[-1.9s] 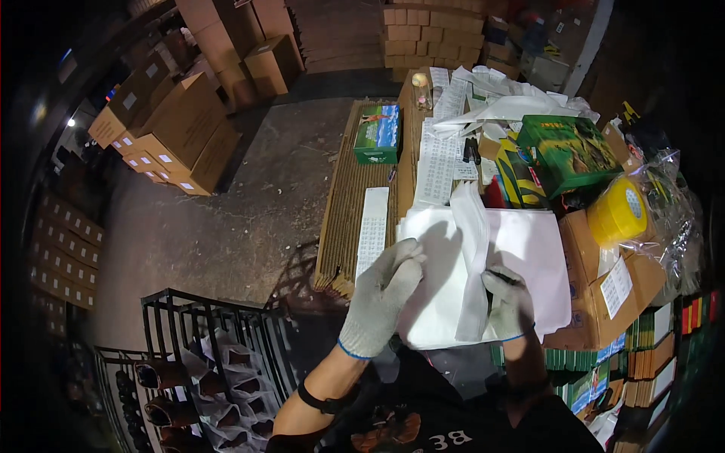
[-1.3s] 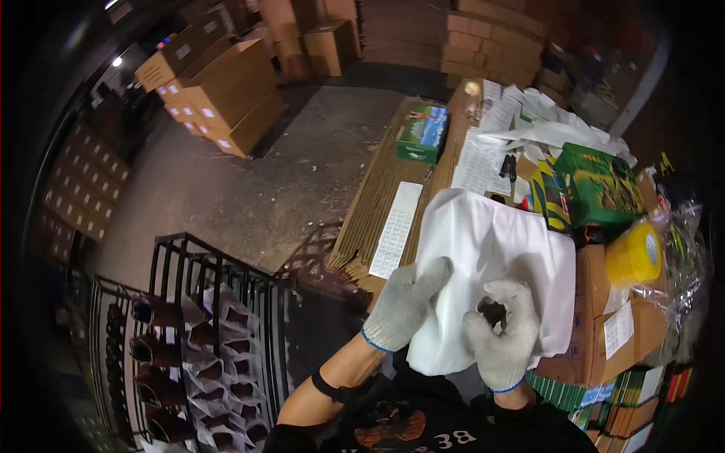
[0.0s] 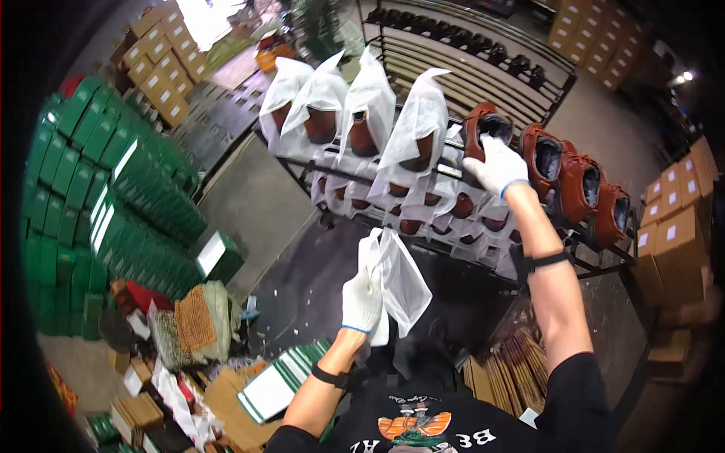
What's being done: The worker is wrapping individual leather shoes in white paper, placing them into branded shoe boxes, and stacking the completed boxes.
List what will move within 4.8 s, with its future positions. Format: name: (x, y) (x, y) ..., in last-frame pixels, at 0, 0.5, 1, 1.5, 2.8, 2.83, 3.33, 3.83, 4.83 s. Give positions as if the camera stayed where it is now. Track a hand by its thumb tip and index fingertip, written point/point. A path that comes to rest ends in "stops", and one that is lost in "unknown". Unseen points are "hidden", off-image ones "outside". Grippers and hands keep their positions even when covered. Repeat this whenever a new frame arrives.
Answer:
bunch of white shoe wrapping bags: (397, 283) (387, 265) (422, 258) (423, 264) (415, 268) (419, 267) (452, 272) (457, 260) (482, 267)
brown leather shoe: (485, 136) (445, 301) (443, 304) (444, 306) (475, 153) stops
brown leather shoe: (543, 161) (543, 161) (543, 161) (543, 161) (543, 161) (543, 161) (543, 160) (502, 283) (495, 304)
left hand: (376, 273)/(375, 266) (384, 277)/(385, 273) (424, 264)/(424, 259) (418, 276)/(421, 266) (401, 244)/(409, 248) (408, 245)/(416, 248) (429, 255)/(428, 245) (453, 261)/(454, 250) (473, 287)/(474, 282)
right hand: (469, 160)/(484, 143) (499, 286)/(484, 295) (443, 321)/(456, 321) (438, 304)/(448, 309) (445, 231)/(448, 227) (435, 254)/(439, 252) (529, 185)/(537, 183) (501, 313)/(505, 311) (494, 294)/(499, 297)

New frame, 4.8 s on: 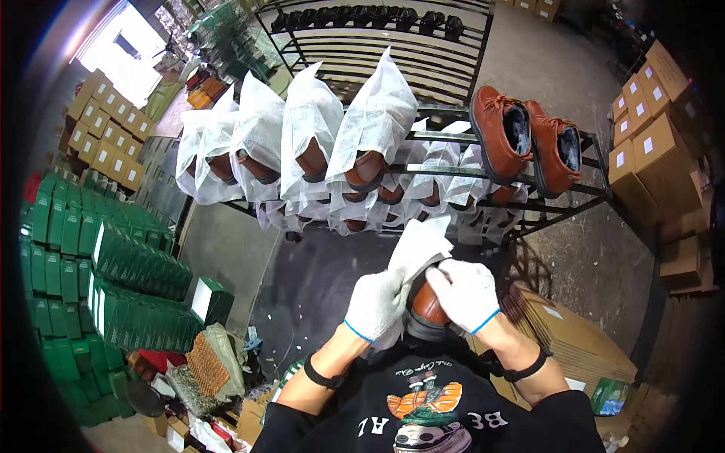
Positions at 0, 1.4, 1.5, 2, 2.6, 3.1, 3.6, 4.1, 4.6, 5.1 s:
bunch of white shoe wrapping bags: (412, 258) (406, 279) (409, 278) (444, 268) (440, 260) (461, 257) (413, 271) (452, 265) (479, 265) (493, 247)
brown leather shoe: (431, 297) (432, 133) stops
brown leather shoe: (501, 134) (501, 134) (501, 134) (507, 132) (482, 293) (467, 307) (503, 216) (498, 145) stops
brown leather shoe: (554, 152) (554, 152) (554, 152) (554, 152) (554, 152) (554, 152) (554, 152) (554, 152) (558, 154) (537, 287)
left hand: (407, 282)/(408, 276) (384, 263)/(394, 262) (398, 259)/(407, 260) (422, 250)/(424, 243) (436, 255)/(437, 246) (459, 265)/(456, 264) (391, 235)/(404, 241) (440, 240)/(448, 245) (462, 244)/(461, 236) (489, 255)/(489, 248)
right hand: (425, 288)/(436, 288) (425, 214)/(433, 193) (411, 280)/(423, 276) (507, 164)/(515, 157) (485, 328)/(492, 326) (462, 316)/(472, 318) (507, 257)/(510, 255) (467, 264)/(474, 268) (565, 182)/(569, 180) (540, 313)/(545, 310)

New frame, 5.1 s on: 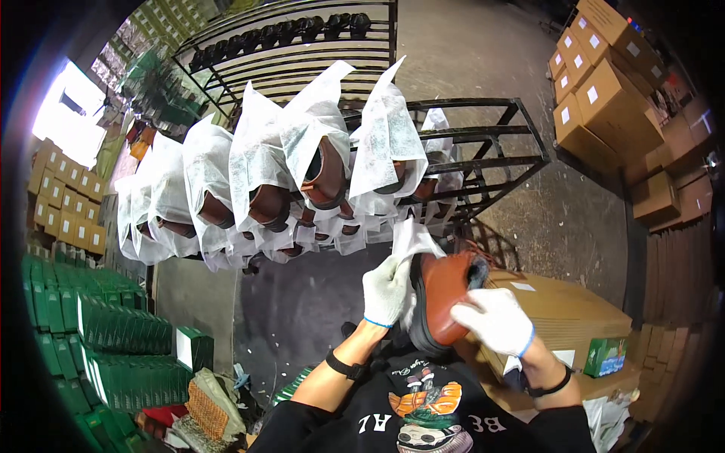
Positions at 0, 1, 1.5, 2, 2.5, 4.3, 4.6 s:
bunch of white shoe wrapping bags: (410, 251) (386, 272) (346, 282) (517, 384) outside hidden (609, 335)
brown leather shoe: (446, 297) (462, 183) (154, 236) stops
black metal shoe rack: (340, 215) (340, 215) (340, 215) (340, 215) (340, 215) (246, 239) (262, 236)
left hand: (407, 262)/(408, 254) (378, 240)/(384, 237) (337, 282)/(361, 281) (562, 358)/(552, 360) (540, 437)/(554, 417) (166, 254)/(172, 251) (156, 235)/(162, 229)
right hand: (465, 319)/(473, 313) (461, 213)/(467, 203) (389, 259)/(381, 261) outside outside (514, 256)/(525, 253) (420, 264)/(435, 271)

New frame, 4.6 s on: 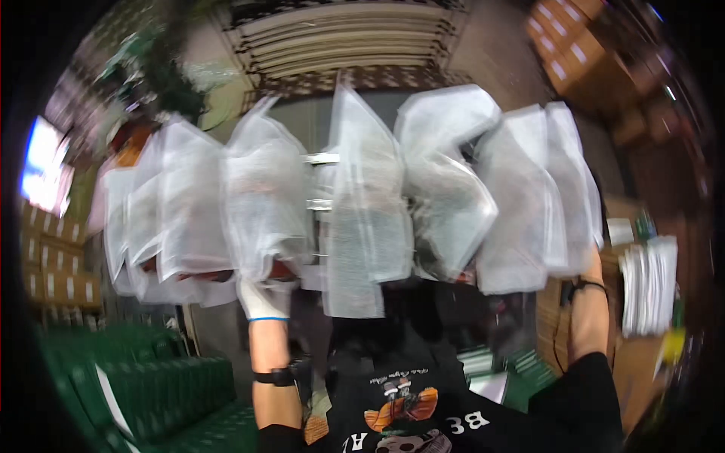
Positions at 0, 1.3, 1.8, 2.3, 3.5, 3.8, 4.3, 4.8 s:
brown leather shoe: (515, 204) hidden hidden hidden (512, 349) (392, 405) (385, 404) (380, 401)
brown leather shoe: (572, 187) hidden hidden hidden (553, 328) (411, 429) (400, 449) (393, 402)
green shoe box base, white inside: hidden (299, 345) (269, 341) hidden (389, 392) (373, 445) (373, 445) (382, 427)
left hand: (256, 254)/(261, 242) (282, 337)/(268, 325) (286, 353)/(283, 349) (302, 341)/(296, 341) (362, 385)/(367, 385) (361, 365)/(378, 349) (403, 361)/(398, 353) (382, 349)/(375, 339)
right hand: (559, 207)/(565, 211) (449, 350)/(445, 349) (443, 346)/(442, 344) (408, 349)/(408, 348) (582, 297)/(588, 277) (425, 429)/(431, 423) (406, 424)/(417, 420) (382, 385)/(386, 373)

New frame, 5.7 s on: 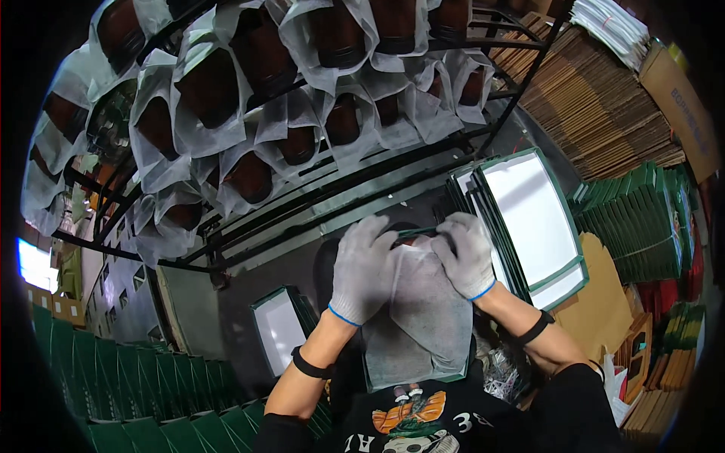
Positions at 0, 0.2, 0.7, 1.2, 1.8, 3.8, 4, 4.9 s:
brown leather shoe: outside outside outside outside outside outside (334, 174) (420, 342)
brown leather shoe: outside outside outside outside outside outside (451, 147) (432, 311)
green shoe box base, white inside: (417, 311) (404, 311) (400, 339) (395, 345) (398, 334) hidden outside outside
green kangaroo-print box lid: (530, 221) (526, 216) (508, 236) (401, 321) (393, 319) hidden outside outside
green shoe box base, white inside: (280, 331) (280, 331) (280, 331) (280, 331) (280, 331) (253, 290) (361, 345) (422, 328)
left hand: (396, 262)/(397, 240) (423, 287)/(423, 247) (386, 310)/(367, 274) (372, 326)/(344, 292) (351, 291)/(342, 265) (294, 350)/(290, 331) (352, 315)/(354, 298) (356, 255)/(368, 243)
right hand: (445, 241)/(448, 228) (503, 235)/(517, 225) (545, 289)/(531, 267) (447, 356)/(457, 294) (422, 289)/(418, 246) unknown

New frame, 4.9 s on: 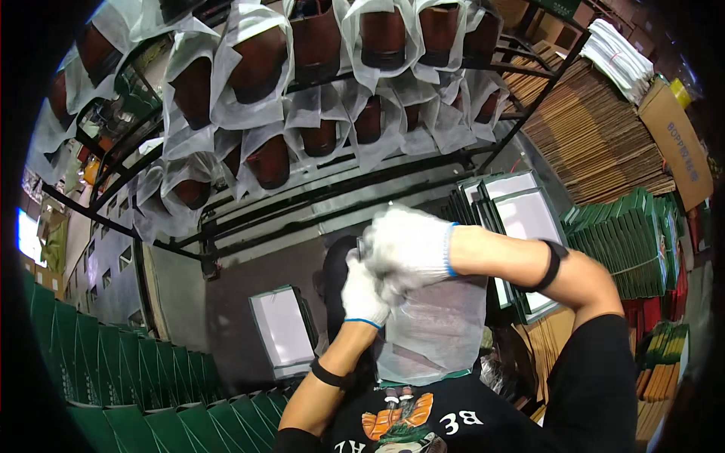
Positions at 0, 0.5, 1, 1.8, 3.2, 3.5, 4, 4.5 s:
brown leather shoe: (439, 306) (428, 311) (432, 325) hidden hidden hidden hidden hidden
brown shoe in white bag: outside outside outside outside outside outside outside (497, 91)
green shoe box base, white inside: (428, 323) (417, 311) (413, 312) (418, 336) hidden hidden hidden hidden
green kangaroo-print box lid: (530, 232) (530, 232) (533, 244) (419, 321) hidden hidden hidden hidden
green shoe box base, white inside: (282, 328) (282, 328) (282, 328) (282, 328) (282, 328) (272, 341) (279, 344) (365, 311)
left hand: (362, 250)/(373, 241) (392, 271)/(370, 252) (431, 291)/(434, 253) (370, 280)/(353, 247) outside (309, 292)/(283, 296) (303, 329)/(304, 330) (340, 321)/(347, 303)
right hand: (389, 288)/(387, 265) (413, 265)/(414, 240) (515, 302)/(521, 265) (444, 287)/(445, 238) unknown

